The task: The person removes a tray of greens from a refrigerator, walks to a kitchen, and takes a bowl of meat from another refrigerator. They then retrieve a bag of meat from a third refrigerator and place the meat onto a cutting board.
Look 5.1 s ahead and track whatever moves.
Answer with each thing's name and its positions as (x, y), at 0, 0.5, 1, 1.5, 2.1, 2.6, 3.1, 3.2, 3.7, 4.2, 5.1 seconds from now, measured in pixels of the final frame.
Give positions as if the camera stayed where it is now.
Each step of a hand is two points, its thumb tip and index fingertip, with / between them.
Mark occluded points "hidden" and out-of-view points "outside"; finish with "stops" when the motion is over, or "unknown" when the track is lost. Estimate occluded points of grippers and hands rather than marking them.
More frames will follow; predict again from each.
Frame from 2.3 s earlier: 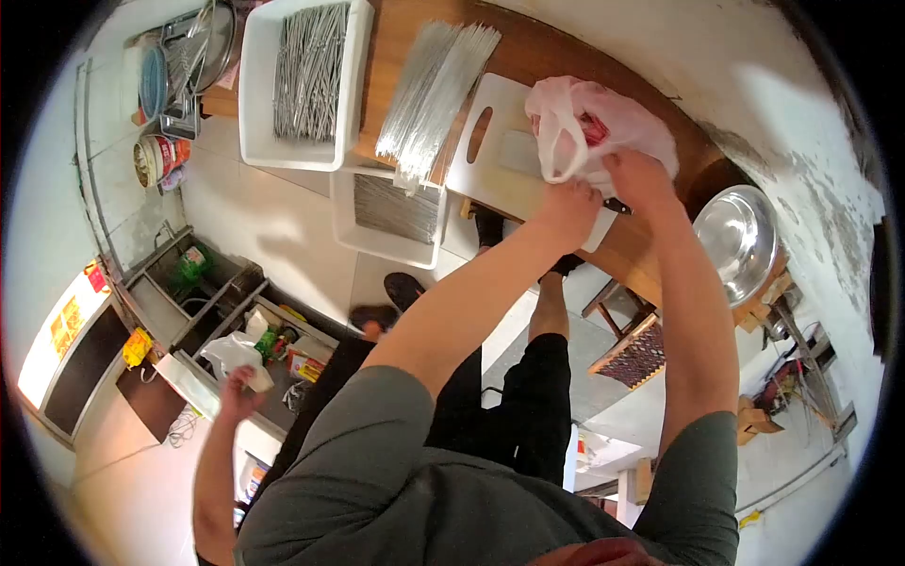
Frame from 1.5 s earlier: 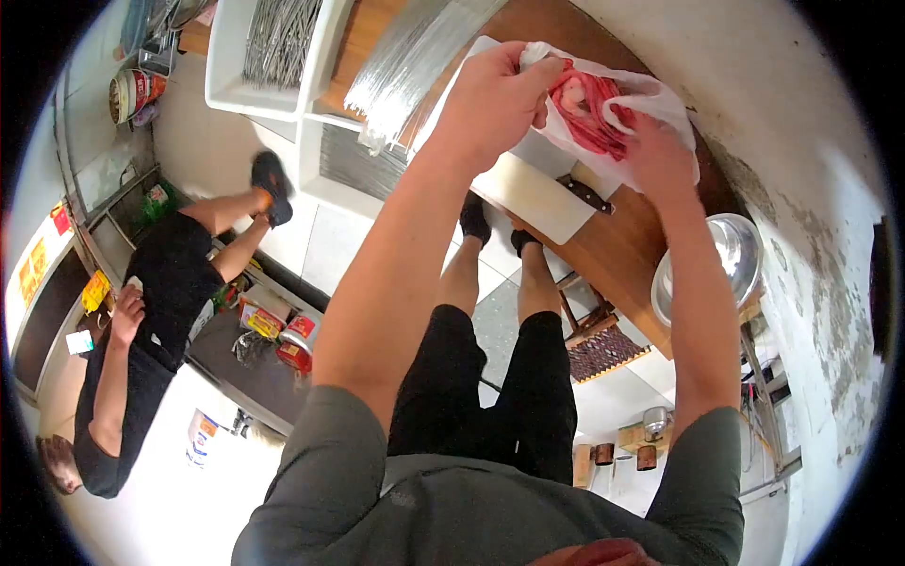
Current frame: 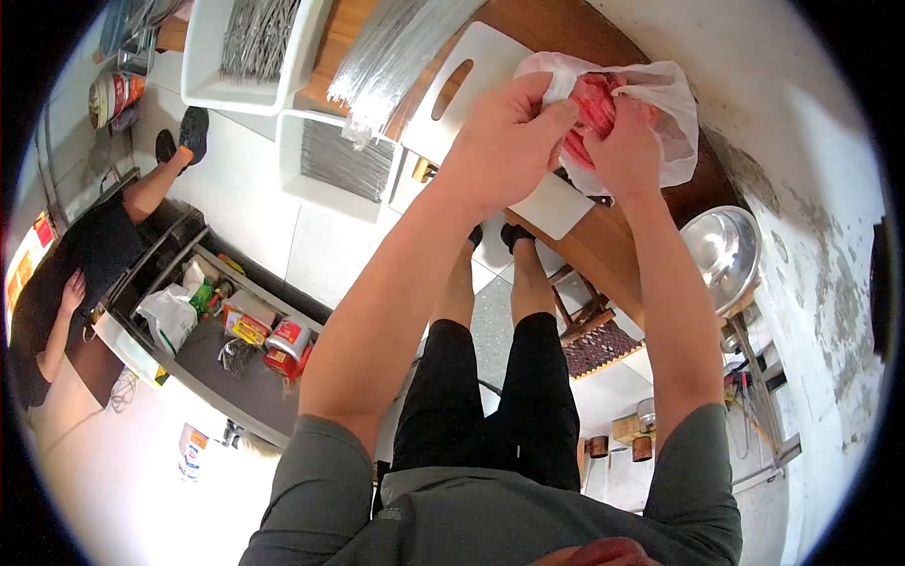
white plastic bag of meat: (622, 122) (613, 104) (598, 118) (591, 116) (589, 113) (577, 122) (577, 117) (578, 119) (572, 117) stops
small pink meat chunk: hidden hidden hidden hidden (584, 87) (594, 124) (543, 213) (549, 210) (549, 196) (549, 196) hidden
left hand: (570, 110)/(580, 103) (562, 109)/(559, 80) (565, 145)/(519, 114) (550, 141)/(516, 112) (537, 132)/(507, 107) (515, 135)/(486, 108) (532, 129)/(491, 103) (534, 130)/(492, 104) (526, 137)/(489, 115) (522, 139)/(494, 120) (515, 121)/(472, 86)
right hand: (595, 127)/(617, 99) (569, 149)/(576, 122) (575, 182)/(567, 143) (585, 137)/(590, 112) (556, 121)/(557, 104) (595, 112)/(593, 108) (542, 217)/(550, 205) (550, 203)/(561, 193) (564, 110)/(571, 96) (580, 119)/(599, 112) (542, 196)/(559, 156)

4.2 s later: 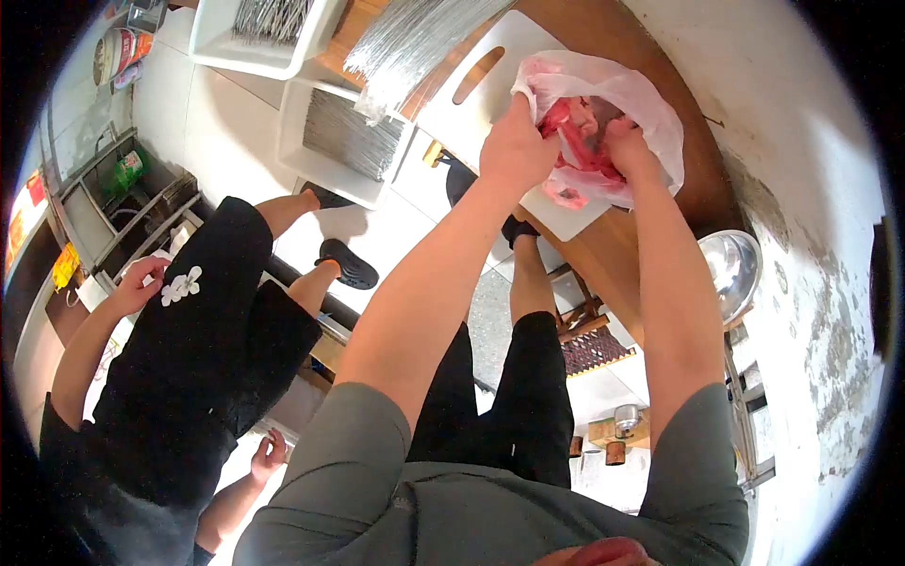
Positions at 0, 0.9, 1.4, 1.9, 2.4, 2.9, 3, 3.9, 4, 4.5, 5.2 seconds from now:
white plastic bag of meat: (597, 125) (602, 124) (602, 112) (595, 113) (597, 110) (604, 104) (610, 105) (613, 109) (616, 111) (610, 108) (617, 99)
fatty meat chunk with dark red center: hidden hidden hidden hidden hidden hidden hidden (665, 128) (665, 128) (664, 147) (516, 161)
left hand: (552, 137)/(525, 113) (551, 118)/(508, 74) (544, 90)/(501, 53) (543, 89)/(501, 54) (549, 89)/(506, 53) (567, 97)/(528, 49) (572, 104)/(536, 58) (569, 97)/(538, 62) (569, 96)/(539, 61) (546, 75)/(528, 69) (561, 51)/(550, 70)
right hand: (607, 124)/(625, 120) (568, 200)/(591, 161) (529, 162)/(526, 143) (505, 150)/(508, 143) (511, 155)/(515, 149) (655, 110)/(656, 100) (644, 107)/(653, 97) (680, 127)/(669, 108) (673, 127)/(667, 109) (646, 153)/(667, 123) (528, 179)/(522, 148)

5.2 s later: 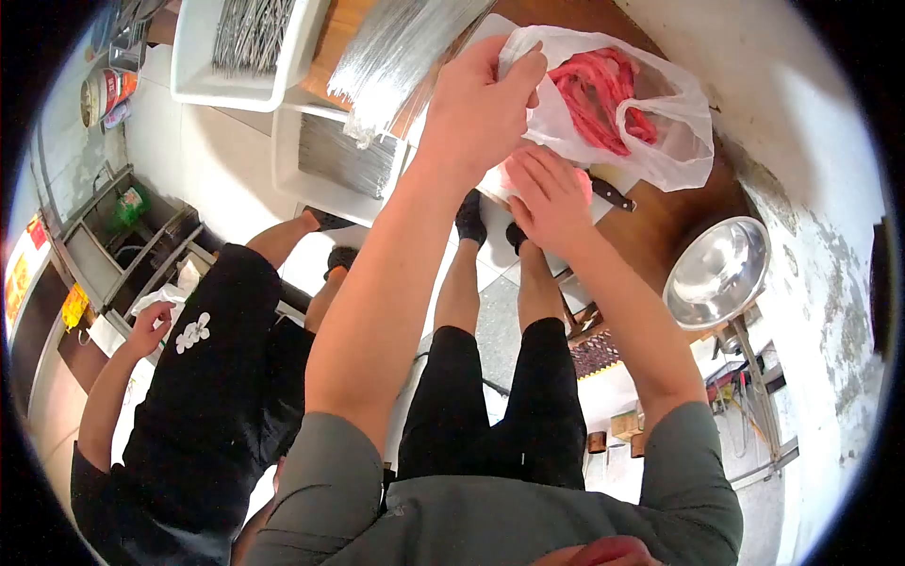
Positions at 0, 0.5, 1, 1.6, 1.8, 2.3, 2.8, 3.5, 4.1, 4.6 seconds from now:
white plastic bag of meat: (611, 105) (602, 107) (607, 113) (597, 123) (593, 124) (611, 134) (621, 136) (614, 138) (624, 135) (624, 133)
fatty meat chunk with dark red center: (512, 175) (468, 141) stops
pale and dark meat chunk: hidden hidden hidden hidden hidden hidden hidden (565, 210) (512, 153) (512, 153)
large pale pink meat chunk: hidden hidden hidden hidden hidden hidden hidden (618, 88) (618, 88) (610, 117)
left hand: (546, 59)/(537, 81) (536, 93)/(523, 88) (559, 98)/(507, 73) (535, 105)/(509, 75) (530, 110)/(498, 76) (577, 126)/(541, 101) (595, 129)/(555, 101) (570, 106)/(537, 101) (557, 85)/(542, 85) (589, 108)/(561, 106)
right hand: (527, 192)/(517, 161) (591, 86)/(611, 66) (576, 135)/(571, 105) (543, 95)/(536, 84) (558, 93)/(558, 88) (583, 102)/(589, 102) (588, 115)/(596, 109) (564, 222)/(562, 189) (584, 188)/(579, 173) (608, 124)/(609, 113)

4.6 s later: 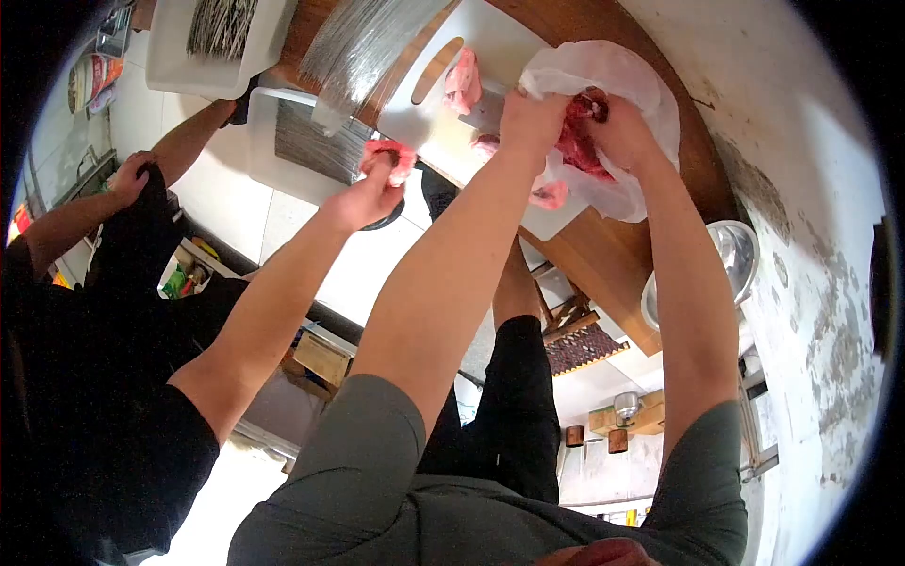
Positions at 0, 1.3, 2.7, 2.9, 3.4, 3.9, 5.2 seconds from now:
white plastic bag of meat: (605, 125) (602, 128) (621, 120) (620, 126) (621, 118) (622, 129) (671, 166)
large pale pink meat chunk: (591, 106) (593, 132) (524, 68) stops
pale fatty meat chunk: hidden hidden hidden hidden (614, 120) (459, 151) (584, 225)
left hand: (568, 95)/(539, 93) (564, 117)/(542, 95) (557, 93)/(564, 112) (561, 106)/(566, 111) (556, 124)/(565, 135) (701, 254)/(682, 248) (633, 168)/(654, 101)
right hand: (588, 114)/(591, 103) (597, 127)/(605, 123) (625, 121)/(620, 109) (614, 91)/(624, 91) (610, 145)/(621, 130) (497, 171)/(504, 137) (688, 242)/(688, 225)

